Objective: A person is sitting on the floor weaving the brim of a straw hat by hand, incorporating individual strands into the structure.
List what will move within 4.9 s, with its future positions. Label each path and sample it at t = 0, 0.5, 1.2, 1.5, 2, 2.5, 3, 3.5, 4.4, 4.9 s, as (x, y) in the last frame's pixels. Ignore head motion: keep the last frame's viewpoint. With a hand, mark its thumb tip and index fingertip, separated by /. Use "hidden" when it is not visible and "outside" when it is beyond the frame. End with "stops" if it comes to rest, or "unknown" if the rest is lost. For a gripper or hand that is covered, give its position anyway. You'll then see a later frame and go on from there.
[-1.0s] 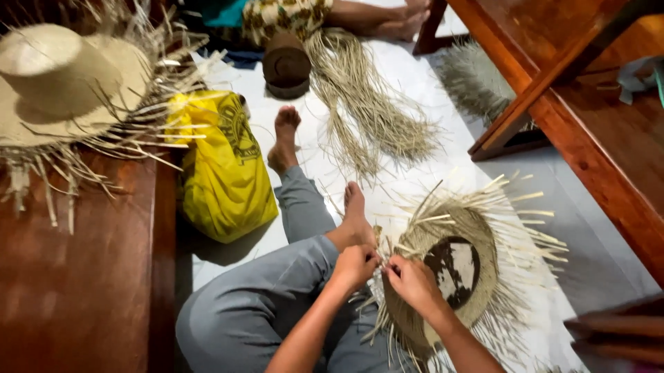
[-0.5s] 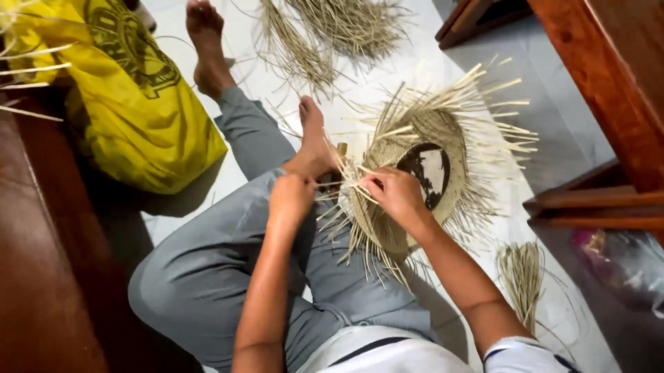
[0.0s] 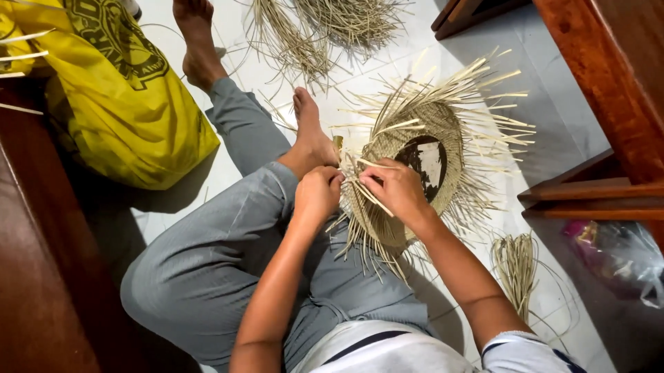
unfinished straw hat with dark center: (413, 172) (417, 171) (427, 177) (427, 183) (429, 183) (429, 186) (426, 188) (427, 188) (429, 190) (423, 187)
left hand: (342, 180)/(341, 179) (348, 183)/(349, 181) (354, 185)/(352, 180) (356, 185)/(353, 182) (356, 185)/(355, 179) (358, 183)/(356, 182) (313, 97)/(309, 105) (346, 158)/(341, 153) (352, 138)/(346, 143) (330, 128)/(333, 128)
right hand: (365, 179)/(365, 178) (371, 165)/(376, 165) (361, 179)/(370, 181) (374, 188)/(367, 183) (367, 174)/(361, 172) (366, 180)/(370, 182) (366, 171)/(365, 173) (371, 182)/(371, 180) (375, 188)/(370, 189) (371, 181)/(368, 179)

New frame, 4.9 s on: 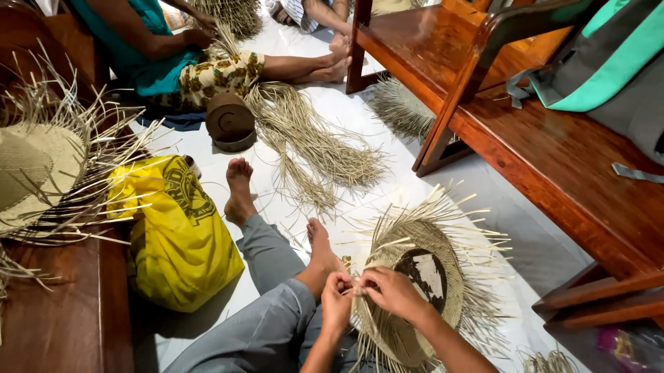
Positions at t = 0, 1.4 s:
left hand: (328, 245)/(333, 245) (338, 271)/(317, 253)
right hand: (368, 287)/(365, 285) (418, 268)/(425, 252)

